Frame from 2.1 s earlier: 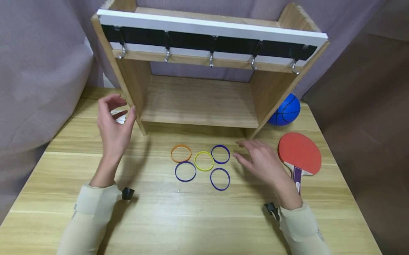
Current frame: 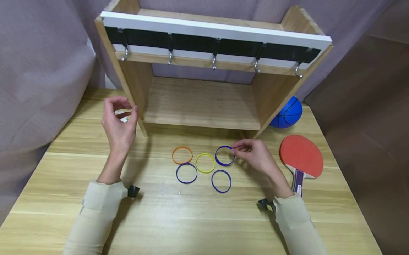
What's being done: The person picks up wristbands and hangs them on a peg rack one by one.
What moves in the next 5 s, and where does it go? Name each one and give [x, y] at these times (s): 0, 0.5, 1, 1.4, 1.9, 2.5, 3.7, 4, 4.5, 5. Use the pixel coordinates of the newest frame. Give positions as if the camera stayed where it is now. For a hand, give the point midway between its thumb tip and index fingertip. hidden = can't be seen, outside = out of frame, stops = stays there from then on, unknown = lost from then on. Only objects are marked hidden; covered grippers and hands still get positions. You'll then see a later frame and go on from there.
blue wristband: [224, 156] [205, 151] [133, 87] [125, 68] [129, 73] stops
blue wristband: [221, 181] [221, 181] [221, 181] [221, 181] [221, 181] [221, 181] [223, 181] [222, 184] [216, 187] [172, 99]
right hand: [239, 150] [217, 144] [162, 83] [154, 65] [154, 70] [218, 135] [236, 173] [236, 175] [225, 176] [198, 99]

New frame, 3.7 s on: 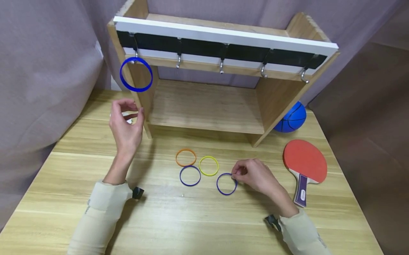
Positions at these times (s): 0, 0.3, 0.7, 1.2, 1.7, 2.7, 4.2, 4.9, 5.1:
blue wristband: [226, 183] [226, 186] [220, 189] [178, 101] [177, 75] [177, 79] stops
yellow wristband: [209, 166] [209, 166] [209, 166] [209, 166] [209, 166] [209, 166] [211, 169] [219, 99] [224, 82]
right hand: [239, 175] [239, 178] [230, 179] [205, 102] [204, 78] [214, 135] [224, 164] [242, 96] [249, 83]

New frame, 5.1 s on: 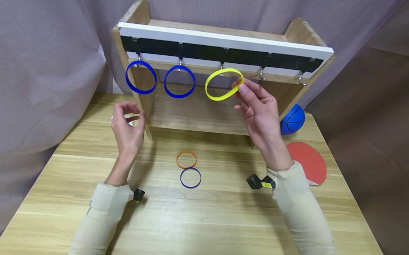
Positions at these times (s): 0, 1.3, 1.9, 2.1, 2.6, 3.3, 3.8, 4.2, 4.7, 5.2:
blue wristband: [190, 178] [190, 178] [191, 178] [193, 177] [199, 177] [253, 103] [258, 92] stops
right hand: [248, 86] [205, 161] [204, 169] [207, 169] [210, 167] [273, 93] [282, 80] [279, 79] [222, 136] [202, 153]

